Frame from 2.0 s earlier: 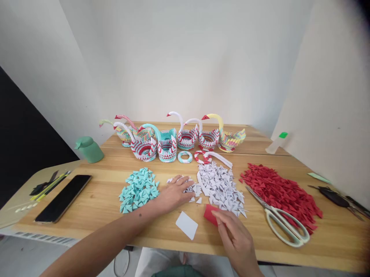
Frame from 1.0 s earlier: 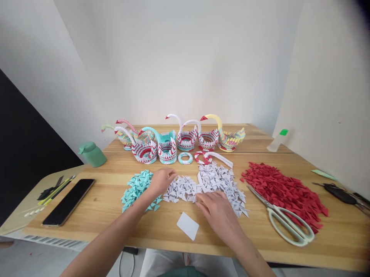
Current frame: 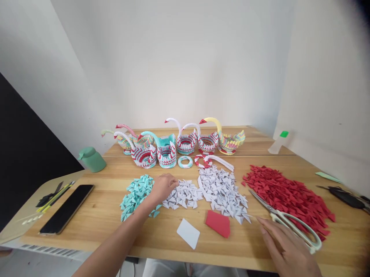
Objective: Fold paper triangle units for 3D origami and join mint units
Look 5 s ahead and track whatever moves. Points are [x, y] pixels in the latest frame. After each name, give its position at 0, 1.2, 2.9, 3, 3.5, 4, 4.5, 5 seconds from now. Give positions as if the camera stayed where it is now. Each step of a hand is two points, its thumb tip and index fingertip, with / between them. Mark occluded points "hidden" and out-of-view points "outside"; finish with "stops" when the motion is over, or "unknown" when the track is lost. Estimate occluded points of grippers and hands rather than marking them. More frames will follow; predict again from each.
cream-handled scissors: [283, 219] [283, 219] [280, 216] [270, 227] [216, 249] [215, 246] [212, 244] [211, 243]
white folded triangle unit: hidden [195, 202] [189, 204] [189, 204] [184, 209] [182, 208] [186, 207] [180, 204]
left hand: [177, 182]/[177, 185] [196, 201]/[195, 207] [186, 202]/[189, 197] [187, 202]/[188, 197] [181, 206]/[183, 201] [179, 205]/[182, 201] [186, 206]/[186, 202] [178, 200]/[180, 197]
right hand: [263, 233]/[258, 220] [200, 208]/[194, 199] [284, 226]/[279, 211] [273, 236]/[265, 217] [228, 264]/[216, 244] [225, 258]/[214, 239] [222, 254]/[212, 235] [219, 251]/[211, 236]

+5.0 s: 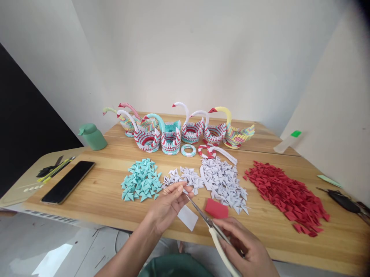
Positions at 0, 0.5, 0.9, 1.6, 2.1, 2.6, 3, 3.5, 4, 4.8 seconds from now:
cream-handled scissors: [213, 229] [214, 229] [211, 232] [211, 229] [212, 230] [214, 233] [270, 225] [265, 210] [269, 216] [269, 216]
white folded triangle unit: [185, 190] [186, 192] [183, 188] [184, 191] [184, 191] [178, 180] hidden hidden hidden hidden
left hand: [183, 186]/[185, 184] [186, 190]/[188, 187] [184, 185]/[184, 182] [184, 188]/[185, 185] [184, 189]/[186, 185] [178, 181]/[178, 179] [178, 171]/[179, 167] [167, 199]/[173, 195] [175, 195]/[182, 199] [170, 220]/[177, 225]
right hand: [220, 237]/[212, 222] [219, 236]/[211, 221] [216, 239]/[209, 224] [218, 238]/[210, 225] [218, 240]/[211, 225] [224, 242]/[218, 228] [277, 233]/[276, 226] [252, 210]/[248, 201] [194, 188]/[191, 180] [187, 224]/[189, 212]

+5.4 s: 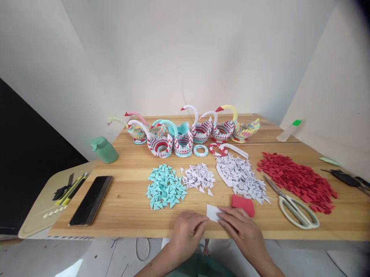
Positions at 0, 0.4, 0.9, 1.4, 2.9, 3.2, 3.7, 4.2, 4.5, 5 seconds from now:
left hand: [205, 221]/[210, 224] [202, 220]/[208, 219] [200, 214]/[202, 211] [201, 211]/[201, 209] [228, 211]/[231, 206] [239, 221]/[237, 200] [239, 201]/[229, 184] [232, 193]/[223, 184] [232, 203]/[226, 185] [233, 213]/[239, 195]
right hand: [222, 219]/[217, 215] [223, 220]/[216, 217] [275, 270]/[260, 269] [297, 239]/[294, 244] [269, 218]/[259, 204] [252, 223]/[248, 203] [272, 214]/[256, 199] [278, 210]/[254, 196] [260, 216]/[251, 196] [243, 213]/[236, 195]

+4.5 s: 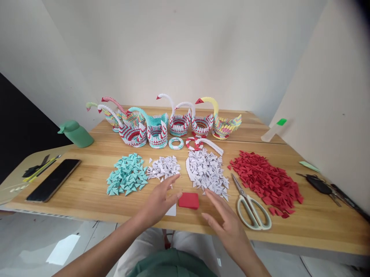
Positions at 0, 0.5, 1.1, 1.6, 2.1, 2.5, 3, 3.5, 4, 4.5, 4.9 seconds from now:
single white paper piece: hidden hidden hidden [162, 220] [160, 201] [159, 206] [163, 204] [167, 206] [169, 204] stops
left hand: [180, 194]/[182, 177] [183, 205]/[193, 188] [167, 189]/[169, 171] [147, 193]/[152, 189] [143, 191]/[148, 187] [148, 195]/[154, 192] [158, 196]/[158, 202] [165, 213]/[169, 206] [167, 207]/[169, 209] [168, 205]/[168, 208] [172, 206]/[170, 208]
right hand: [206, 209]/[204, 190] [195, 206]/[191, 188] [187, 215]/[182, 200] [170, 226]/[164, 223] [163, 203]/[164, 211] [167, 203]/[164, 209] [178, 204]/[170, 202] [174, 206]/[175, 208] [174, 202]/[174, 200] stops

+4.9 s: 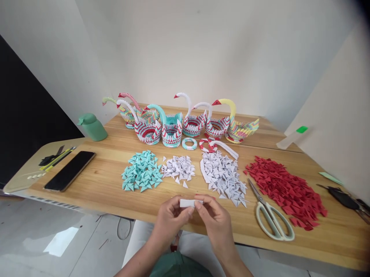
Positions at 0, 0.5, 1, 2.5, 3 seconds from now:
single white paper piece: [190, 203] [191, 201] [189, 201] [186, 214] [186, 214]
left hand: [195, 207]/[191, 209] [192, 203]/[190, 212] [189, 203]/[185, 213] [184, 212]/[181, 223] [182, 217]/[181, 229]
right hand: [196, 201]/[194, 200] [197, 200]/[195, 198] [192, 203]/[190, 196] [194, 216]/[189, 221] [189, 212]/[191, 215]

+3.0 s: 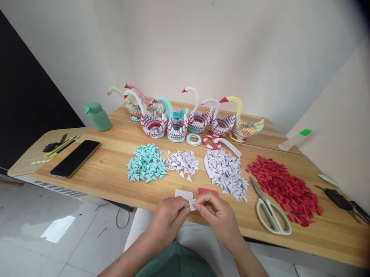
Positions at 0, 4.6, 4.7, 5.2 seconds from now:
single white paper piece: [193, 205] [226, 241] [215, 218] [211, 157]
left hand: [189, 208]/[187, 219] [180, 248]/[188, 244] [191, 228]/[196, 220] [206, 159]/[208, 163]
right hand: [196, 203]/[196, 207] [232, 238]/[230, 237] [226, 221]/[222, 220] [215, 157]/[213, 159]

